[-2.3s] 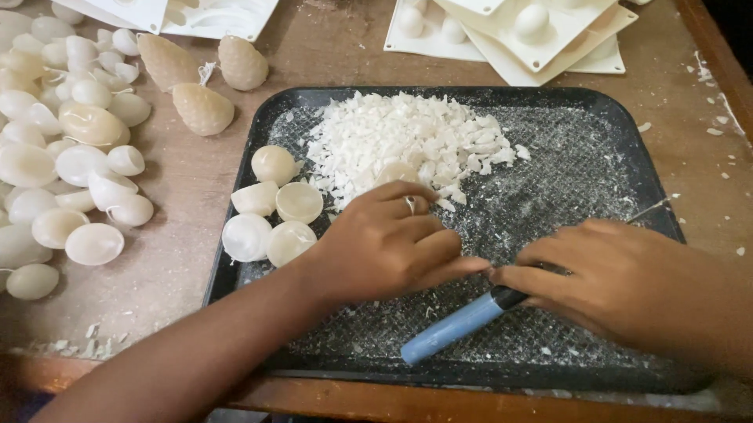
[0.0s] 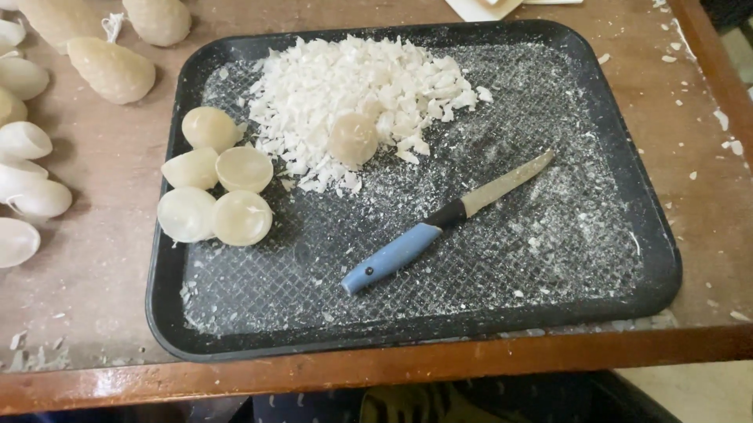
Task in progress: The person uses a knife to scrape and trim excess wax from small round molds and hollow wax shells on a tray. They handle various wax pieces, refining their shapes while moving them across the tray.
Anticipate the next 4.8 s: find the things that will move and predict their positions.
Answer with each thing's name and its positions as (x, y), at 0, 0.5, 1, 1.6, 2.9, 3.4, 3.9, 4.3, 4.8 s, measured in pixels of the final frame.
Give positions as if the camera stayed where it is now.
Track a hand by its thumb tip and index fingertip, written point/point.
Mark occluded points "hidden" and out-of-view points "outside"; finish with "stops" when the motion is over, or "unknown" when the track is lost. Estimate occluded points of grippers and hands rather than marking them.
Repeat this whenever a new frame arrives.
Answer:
knife with blue and black handle: (447, 216) (447, 216) (447, 216) (447, 216) (461, 255) (590, 88) (553, 113) (537, 122) (472, 180)
small round beige wax piece: (352, 137) (352, 137) (352, 137) (352, 137) (353, 146) (389, 163) (393, 177) (378, 181) (401, 168)

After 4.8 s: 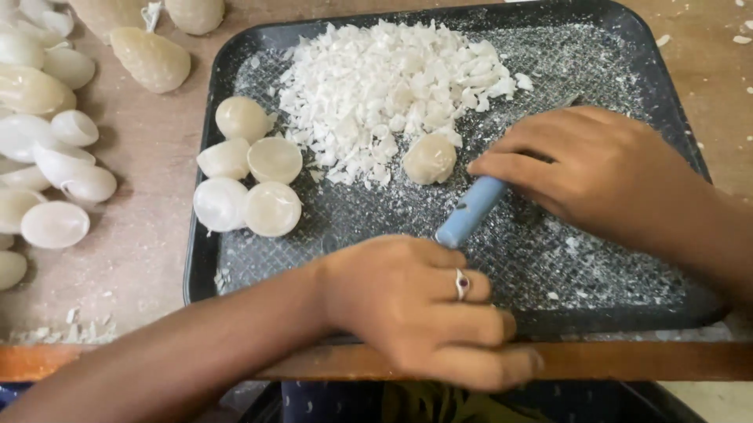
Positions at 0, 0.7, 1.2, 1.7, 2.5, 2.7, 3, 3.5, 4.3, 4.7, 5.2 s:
knife with blue and black handle: (512, 168) (489, 156) stops
left hand: (494, 341)/(525, 355) (490, 308)/(551, 310) (490, 292)/(548, 281) (495, 293)/(554, 280) (501, 282)/(540, 267) (504, 283)/(536, 266) (504, 273)/(527, 254) (416, 85)/(466, 61) (447, 136)/(494, 113) (484, 160)/(527, 156) (481, 156)/(509, 133)
right hand: (505, 184)/(483, 166) (509, 208)/(494, 152) (501, 216)/(487, 143) (501, 219)/(489, 140) (502, 210)/(513, 183) (510, 202)/(519, 174) (511, 204)/(525, 171) (480, 255)/(464, 194) (529, 175)/(478, 145) (497, 175)/(498, 150) (551, 188)/(549, 159)

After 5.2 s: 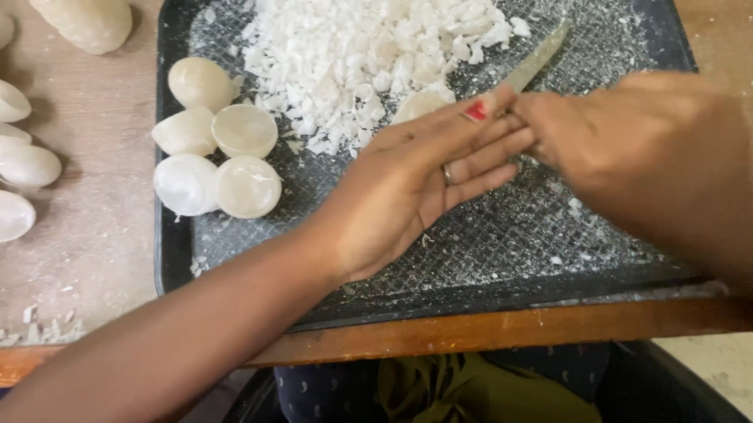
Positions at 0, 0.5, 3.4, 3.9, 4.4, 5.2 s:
left hand: (474, 101)/(501, 82) (400, 50)/(465, 53) (540, 241)/(583, 229) (535, 253)/(581, 236) (541, 258)/(582, 235) (545, 258)/(582, 241)
right hand: (543, 143)/(541, 112) (499, 145)/(445, 115) unknown

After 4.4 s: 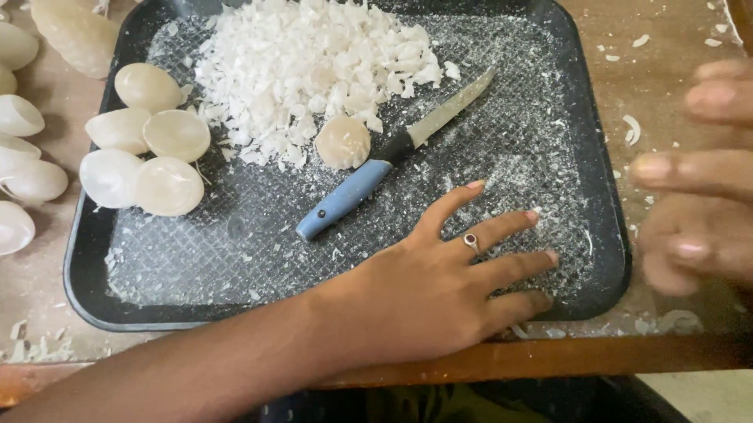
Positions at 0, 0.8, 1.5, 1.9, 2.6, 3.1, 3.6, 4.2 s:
knife with blue and black handle: (397, 147) (397, 147) (393, 154) (393, 148) (481, 183) (528, 149) (540, 91) (370, 180)
left hand: (499, 322)/(545, 302) (500, 324)/(541, 310) (372, 224)/(301, 215) (343, 221)/(311, 220) (347, 156)/(359, 116) (351, 168)/(366, 119) (362, 167)/(376, 117) (416, 183)/(381, 166)

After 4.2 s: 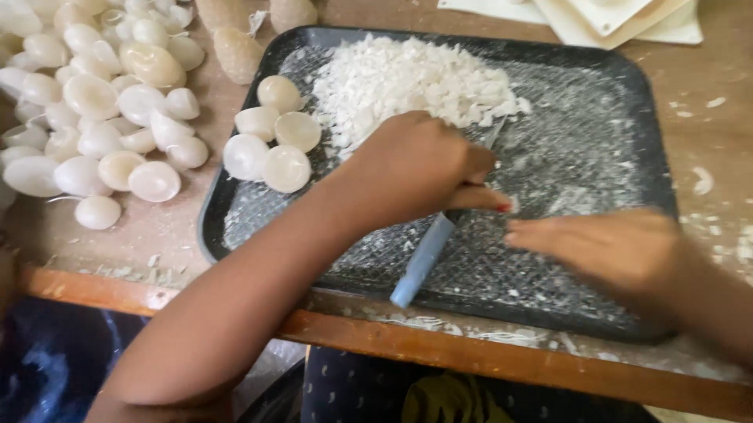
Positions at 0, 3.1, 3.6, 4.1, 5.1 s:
left hand: (496, 206)/(464, 187) (551, 257)/(596, 227) (564, 267)/(615, 231) (559, 281)/(601, 251) (540, 307)/(514, 287)

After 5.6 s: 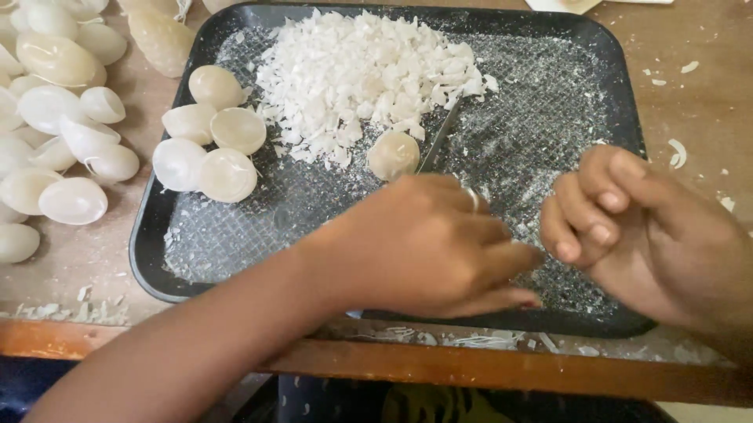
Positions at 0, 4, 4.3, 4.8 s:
left hand: (536, 294)/(516, 254) (515, 273)/(553, 243) (503, 268)/(528, 245) (482, 223)/(488, 190)

